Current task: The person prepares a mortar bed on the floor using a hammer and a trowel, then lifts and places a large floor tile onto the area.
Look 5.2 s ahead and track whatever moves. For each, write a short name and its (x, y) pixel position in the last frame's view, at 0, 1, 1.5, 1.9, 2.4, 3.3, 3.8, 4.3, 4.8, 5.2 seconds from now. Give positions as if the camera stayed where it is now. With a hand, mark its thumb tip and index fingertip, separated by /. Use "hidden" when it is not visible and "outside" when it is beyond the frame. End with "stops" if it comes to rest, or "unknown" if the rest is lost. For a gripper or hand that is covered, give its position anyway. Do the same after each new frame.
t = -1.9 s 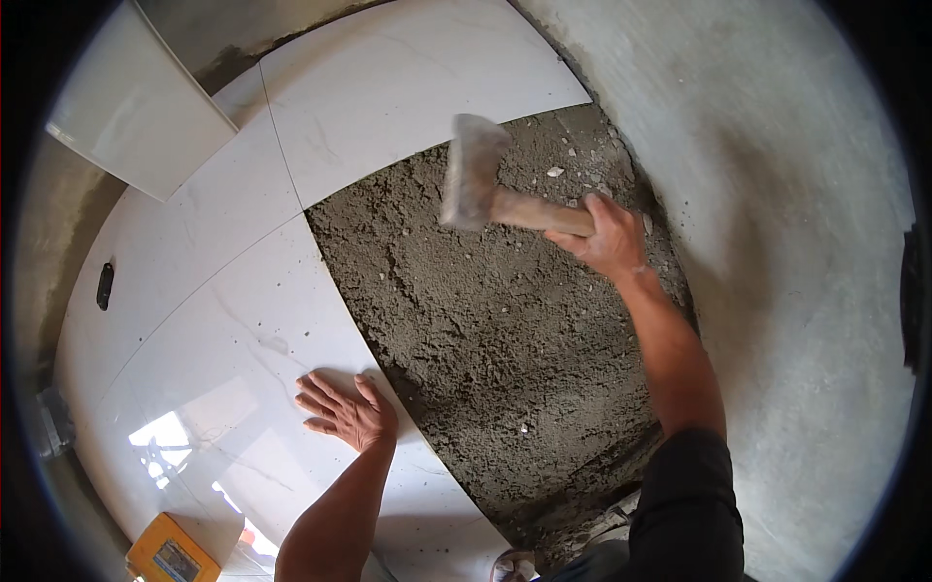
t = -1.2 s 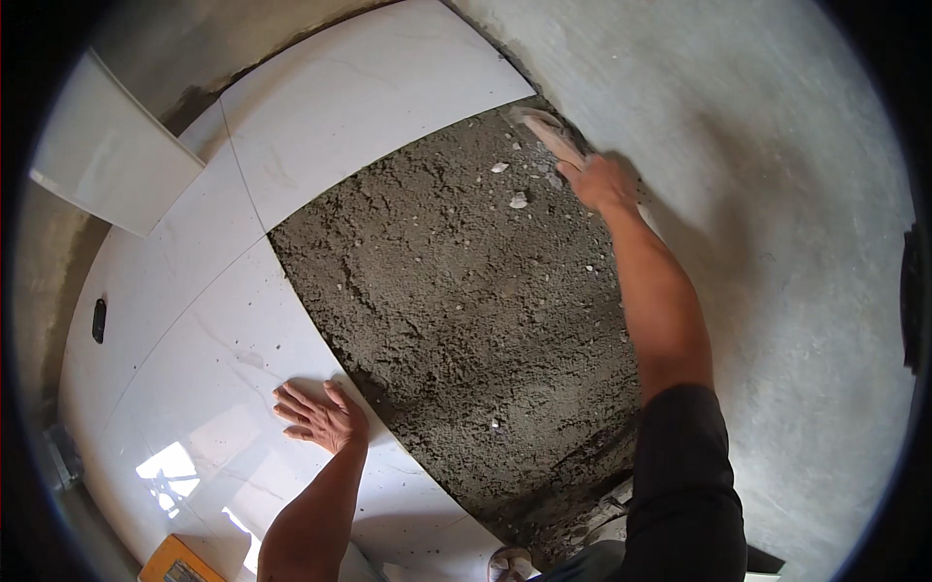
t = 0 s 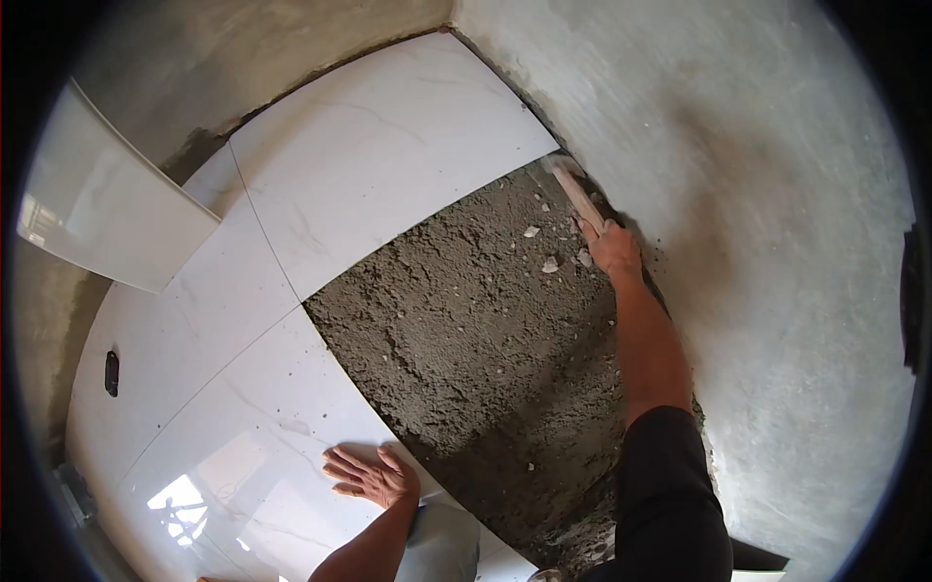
hatchet with wooden handle: (575, 192) (566, 187) (554, 178) (575, 193) (566, 197) (560, 191) (547, 203) (567, 199) (629, 277) (611, 265)
right hand: (566, 226)/(589, 230) (576, 226)/(601, 231) (565, 221)/(591, 229) (579, 228)/(603, 228) (577, 236)/(603, 238) (569, 234)/(597, 241) (560, 240)/(588, 238) (574, 240)/(599, 246) (641, 308)/(660, 310) (621, 300)/(640, 303)

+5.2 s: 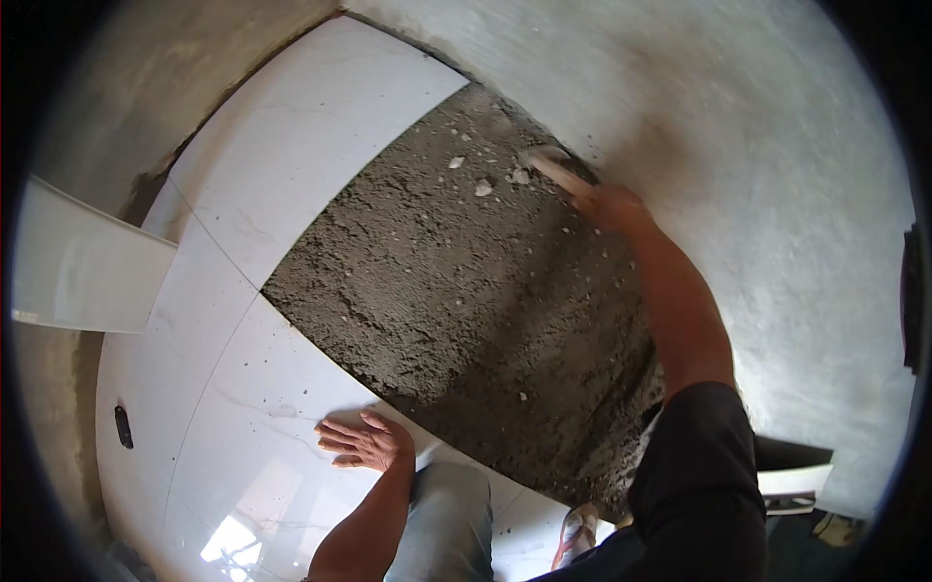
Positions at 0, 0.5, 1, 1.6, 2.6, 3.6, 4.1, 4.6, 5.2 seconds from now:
hatchet with wooden handle: (558, 173) (694, 402) (624, 534) (592, 539) (594, 510) (594, 507) (666, 515) hidden outside
metal scraper: hidden hidden (647, 542) (647, 542) (647, 542) (591, 426) (458, 178) (499, 212) (410, 153)
left hand: (363, 411)/(323, 423) (358, 379)/(324, 378) (370, 335)/(347, 317) (622, 510)/(617, 505) (619, 483)/(610, 475) (634, 454)/(617, 464) (485, 188)/(481, 189) (490, 195)/(493, 204) (390, 143)/(397, 151)
right hand: (576, 205)/(600, 205) (688, 434)/(696, 444) (603, 561)/(590, 565) (570, 566)/(571, 563) (580, 540)/(584, 539) (597, 530)/(612, 528) (637, 536)/(648, 527) (821, 116)/(823, 136) outside

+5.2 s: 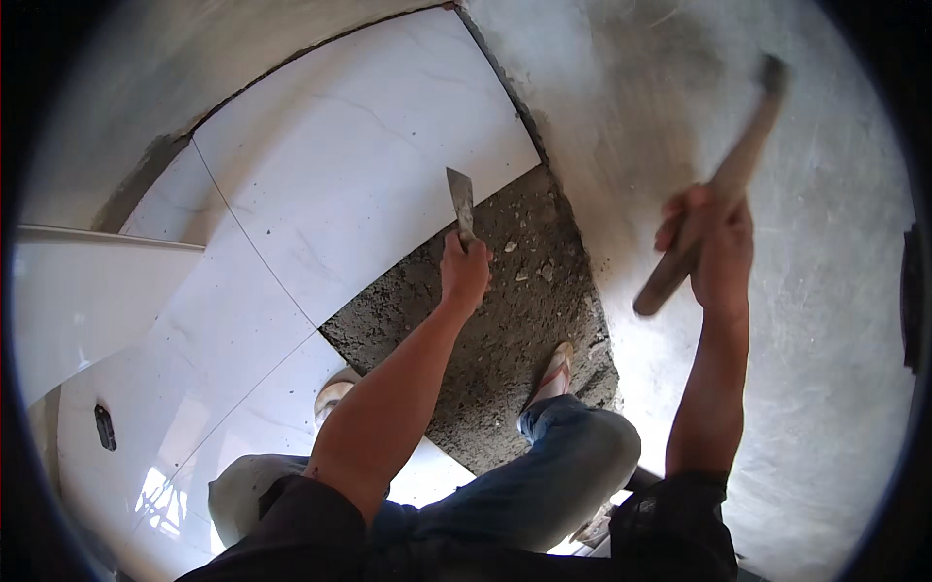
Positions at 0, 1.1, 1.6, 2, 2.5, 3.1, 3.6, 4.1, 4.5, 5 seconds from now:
hatchet with wooden handle: (740, 163) (517, 200) (539, 192) (542, 190) (517, 212) (512, 215) (562, 201) (554, 207) (585, 205) (509, 279)
metal scraper: (463, 212) (537, 188) (542, 181) (545, 180) (546, 188) (541, 187) (540, 181) (546, 183) (550, 180) (461, 278)
left hand: (479, 239)/(475, 240) (561, 225)/(562, 219) (575, 211)/(573, 205) (572, 210)/(570, 208) (571, 210)/(569, 205) (564, 212)/(558, 207) (567, 205)/(553, 208) (568, 204)/(552, 204) (569, 210)/(562, 211) (506, 286)/(496, 302)
right hand: (726, 190)/(710, 188) (542, 224)/(557, 211) (560, 217)/(568, 206) (578, 217)/(580, 204) (568, 225)/(570, 212) (567, 233)/(571, 216) (581, 235)/(593, 223) (584, 233)/(591, 221) (600, 233)/(608, 224) (504, 320)/(498, 325)

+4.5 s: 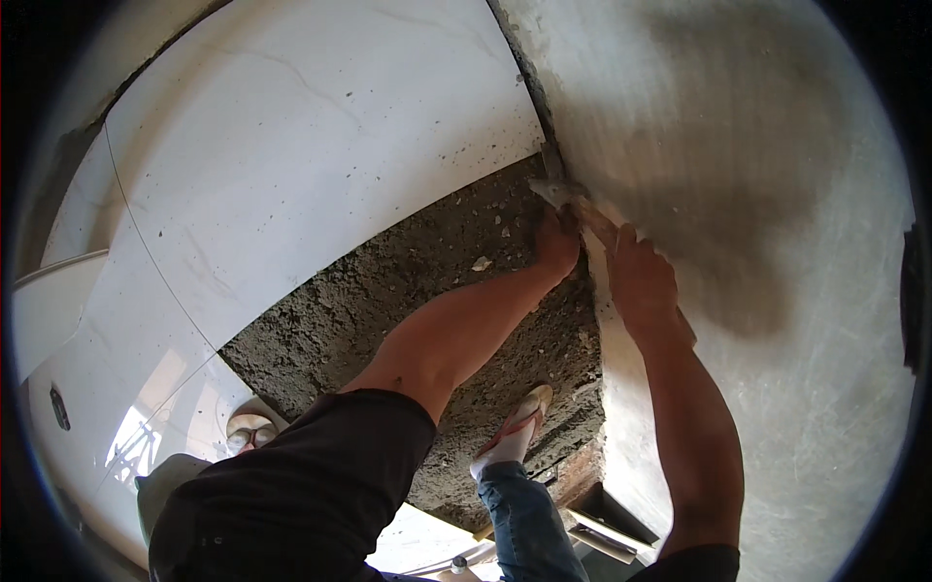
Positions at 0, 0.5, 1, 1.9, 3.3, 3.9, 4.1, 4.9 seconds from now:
hatchet with wooden handle: (591, 217) (462, 316) (255, 378) (266, 372) (548, 399) (485, 412) (452, 412) (508, 367)
metal scraper: (555, 170) (429, 290) (216, 285) (230, 268) (497, 375) (555, 298) stops
left hand: (571, 215)/(563, 215) (443, 340)/(437, 349) (248, 360)/(247, 351) (256, 354)/(253, 340) (498, 382)/(482, 386) (554, 301)/(550, 302) stops
right hand: (607, 260)/(621, 248) (442, 379)/(439, 376) (480, 123)/(517, 104) (564, 335)/(581, 323) (522, 424)/(522, 417) (493, 433)/(510, 426) (479, 419)/(489, 415) (503, 394)/(515, 392)

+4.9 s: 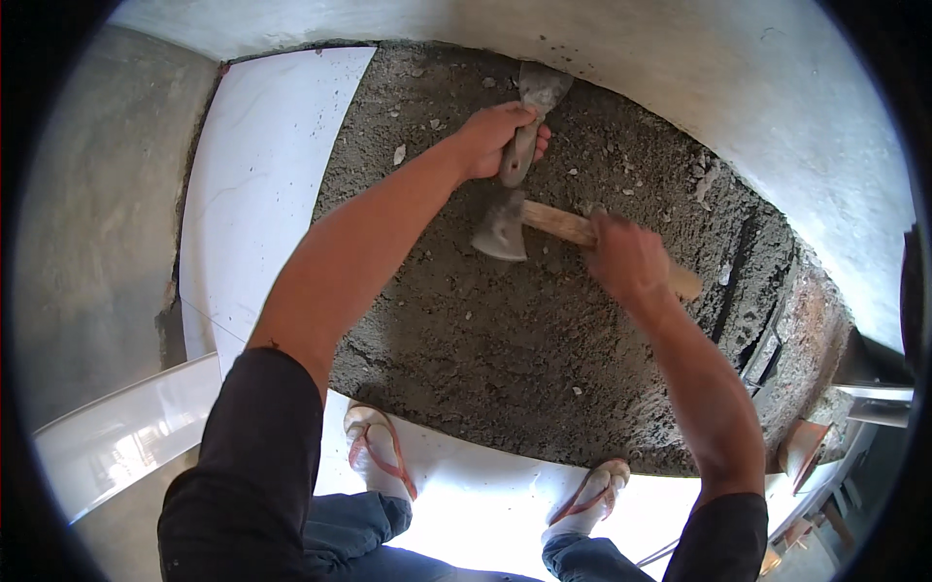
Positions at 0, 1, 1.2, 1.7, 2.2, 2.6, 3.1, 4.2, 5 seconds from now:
hatchet with wooden handle: (550, 223) (492, 187) (534, 120) (508, 168) (575, 119) (579, 120) (295, 339) (285, 424) (292, 409)
metal scraper: (534, 108) (364, 425) (370, 428) (375, 430) (376, 436) (377, 437) (274, 308) (254, 364) (257, 348)
left hand: (530, 109)/(539, 118) (351, 451)/(357, 454) (356, 458)/(360, 461) (356, 455)/(362, 458) (358, 460)/(363, 464) (359, 460)/(365, 465) (275, 358)/(295, 345) (271, 406)/(274, 390) (277, 394)/(280, 378)
right hand: (578, 259)/(587, 247) (549, 190)/(548, 164) (584, 160)/(587, 141) (567, 157)/(570, 143) (616, 145)/(617, 136) (609, 153)/(616, 138) (316, 363)/(329, 341) (471, 97)/(478, 68) (620, 194)/(624, 164)

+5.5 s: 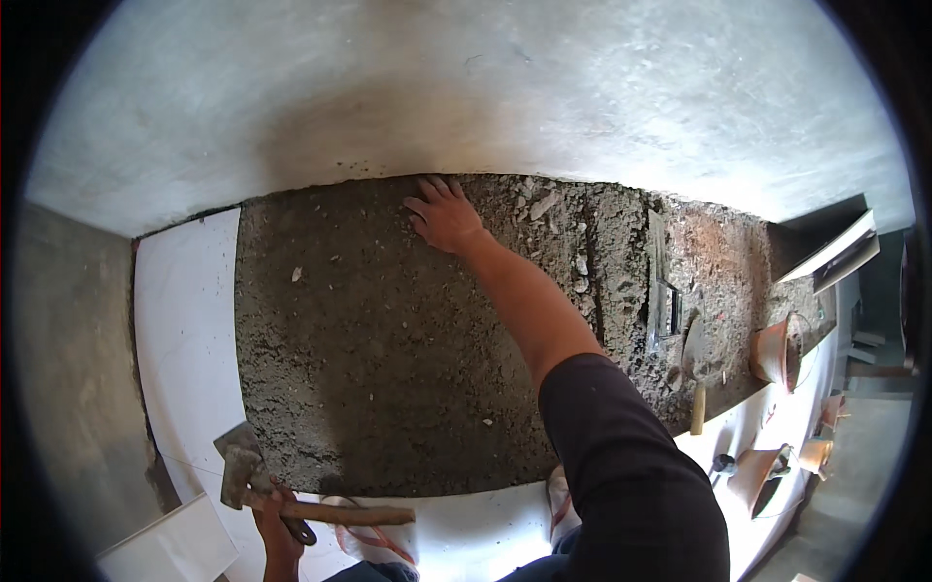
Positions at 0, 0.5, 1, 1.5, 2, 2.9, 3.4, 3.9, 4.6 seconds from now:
hatchet with wooden handle: (291, 506) (291, 504) (281, 512) (286, 516) (280, 515) (287, 532) outside (402, 571) (407, 573)
metal scraper: (245, 457) (246, 456) (241, 466) (243, 470) (242, 469) (234, 480) (260, 507) (326, 504) (338, 499)
left hand: (274, 494)/(265, 478) (276, 493)/(272, 479) (268, 504)/(264, 490) (272, 506)/(267, 494) (273, 507)/(268, 494) (271, 519)/(264, 506) (311, 571)/(289, 549) (378, 559)/(357, 534) (394, 560)/(371, 535)
right hand: (422, 217)/(417, 195) (578, 214)/(580, 199) (548, 210)/(549, 198) (542, 200)/(538, 187) (364, 253)/(358, 236) (554, 207)/(564, 187) (548, 214)/(554, 200) (562, 285)/(564, 250) (568, 328)/(557, 305)

